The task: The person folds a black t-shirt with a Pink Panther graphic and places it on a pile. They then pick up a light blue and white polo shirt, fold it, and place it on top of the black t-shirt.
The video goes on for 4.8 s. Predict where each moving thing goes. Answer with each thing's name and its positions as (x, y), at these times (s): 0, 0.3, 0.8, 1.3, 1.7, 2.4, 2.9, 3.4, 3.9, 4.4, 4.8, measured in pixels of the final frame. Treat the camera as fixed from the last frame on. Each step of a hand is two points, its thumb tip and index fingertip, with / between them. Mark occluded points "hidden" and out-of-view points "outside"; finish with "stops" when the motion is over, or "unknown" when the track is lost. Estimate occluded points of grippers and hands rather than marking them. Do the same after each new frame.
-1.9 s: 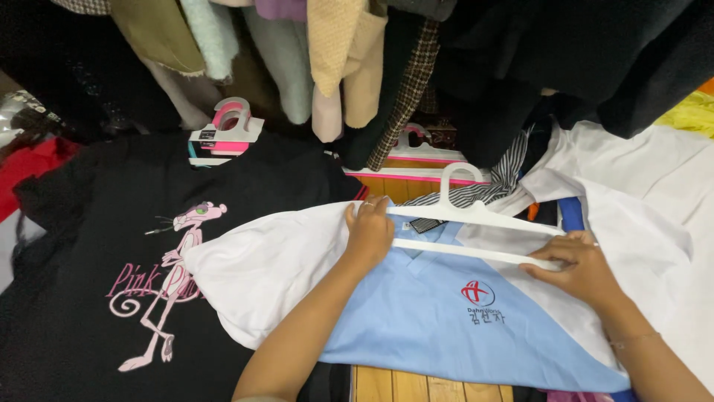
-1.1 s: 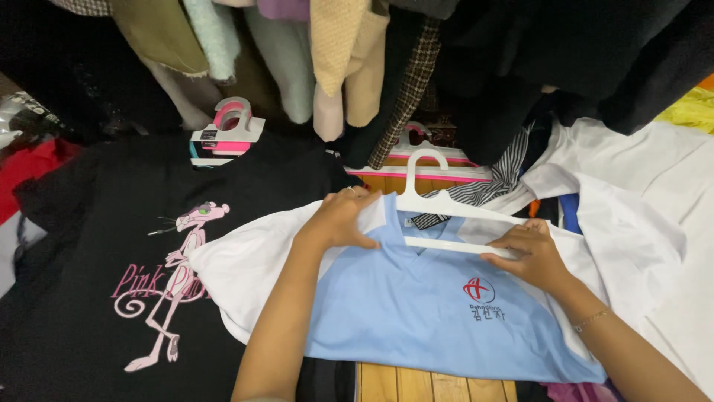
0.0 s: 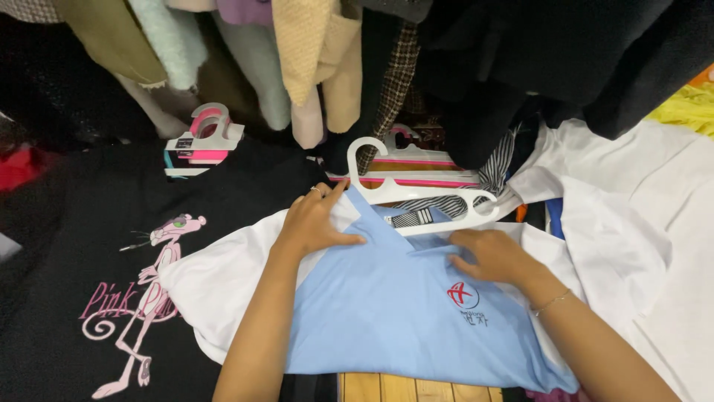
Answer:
light blue shirt with white sleeves: (407, 297) (414, 293) (419, 291) (415, 289) (418, 290) (405, 298) (417, 291) (415, 295) (412, 299) (390, 302) (331, 296)
white plastic hanger: (364, 193) (360, 192) (365, 200) (361, 197) (368, 206) (383, 213) (402, 200) (403, 201) (394, 203) (383, 200) (316, 202)
left hand: (364, 244)/(346, 180) (361, 242)/(340, 190) (363, 248)/(340, 206) (353, 222)/(330, 208) (360, 228)/(333, 215) (373, 232)/(351, 214) (359, 225)/(340, 200) (366, 252)/(359, 197) (367, 256)/(355, 191) (204, 299)/(192, 261) (138, 281)/(123, 264)
right hand: (454, 258)/(449, 245) (484, 243)/(483, 233) (498, 233)/(503, 232) (494, 238)/(499, 242) (496, 232)/(503, 234) (434, 249)/(425, 231) (479, 216)/(473, 202) (485, 229)/(487, 195) (471, 256)/(477, 206) (461, 258)/(465, 211) (394, 259)/(397, 210)

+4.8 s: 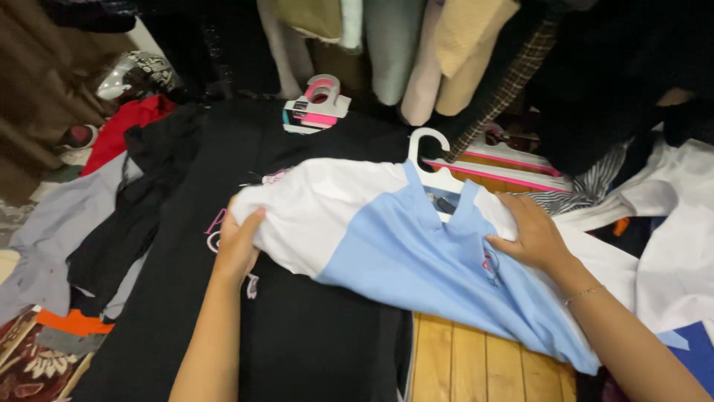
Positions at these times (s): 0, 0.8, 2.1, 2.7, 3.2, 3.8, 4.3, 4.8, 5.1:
light blue shirt with white sleeves: (424, 259) (331, 185) (314, 175) (319, 177) (291, 214) (282, 213) (279, 212) (279, 223) (274, 236)
white plastic hanger: (418, 174) (312, 113) (317, 108) (318, 106) (315, 107) stops
left hand: (266, 210)/(256, 193) (175, 207)/(147, 196) (95, 227)/(62, 223) (275, 201)/(276, 191) (131, 237)/(120, 227) (146, 227)/(117, 226) (174, 280)/(174, 310) (129, 273)/(135, 264) (86, 295)/(92, 297)
right hand: (486, 240)/(497, 194) (354, 156)/(370, 124) (346, 139)/(363, 113) (347, 139)/(363, 113) (346, 139)/(365, 113) (343, 136)/(364, 114) (377, 320)/(369, 273) (403, 259)/(391, 247) (395, 287)/(388, 292)

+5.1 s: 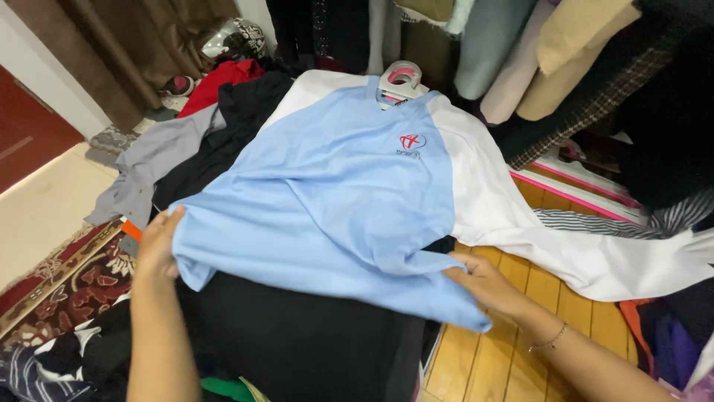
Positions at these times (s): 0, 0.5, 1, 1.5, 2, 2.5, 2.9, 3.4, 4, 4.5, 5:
light blue shirt with white sleeves: (340, 195) (332, 218) (306, 254) (323, 254) (326, 242) (330, 229) (338, 213) (352, 199) (383, 197) (394, 202) (346, 224)
left hand: (180, 208)/(182, 213) (164, 261)/(154, 232) (106, 262)/(105, 252) (251, 239)/(258, 229) (432, 275)/(440, 235) (444, 241)/(455, 223) (517, 237)/(531, 222) (538, 241)/(550, 225) (558, 254)/(577, 251) (487, 138)/(492, 144) (253, 135)/(255, 135)
right hand: (442, 266)/(435, 268) (426, 358)/(434, 350) outside (436, 280)/(430, 289) (477, 223)/(483, 235) (612, 226)/(612, 221) (668, 262)/(698, 228) (648, 260)/(658, 250) (594, 257)/(603, 238) (573, 259)/(573, 251) (548, 250)/(543, 250)

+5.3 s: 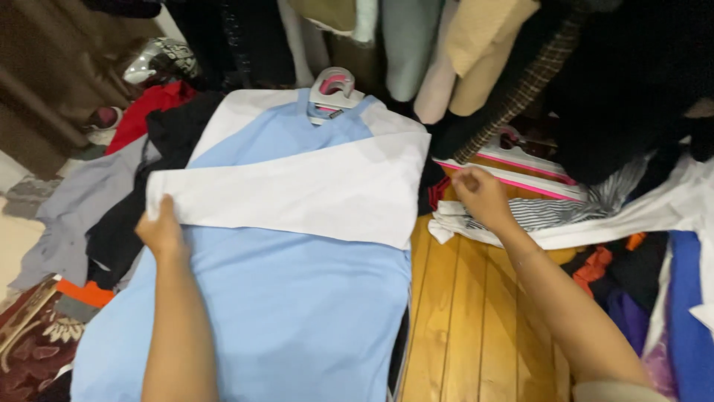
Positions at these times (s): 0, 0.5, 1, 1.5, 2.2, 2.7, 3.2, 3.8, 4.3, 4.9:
light blue shirt with white sleeves: (284, 251) (291, 249) (293, 249) (286, 246) (286, 245) (283, 251) (367, 174) stops
left hand: (169, 195)/(164, 199) (183, 218)/(179, 189) (157, 219)/(137, 206) (159, 219)/(142, 208) (152, 220)/(127, 210) (144, 212)/(129, 201) (361, 210)/(364, 182) (641, 275)/(690, 241) outside (678, 186)/(671, 172)
right hand: (453, 183)/(454, 177) (426, 139)/(425, 132) (388, 126)/(389, 119) (336, 142)/(359, 105) (348, 136)/(362, 113) (364, 221)/(360, 181) (460, 252)/(457, 212) (705, 285)/outside outside outside

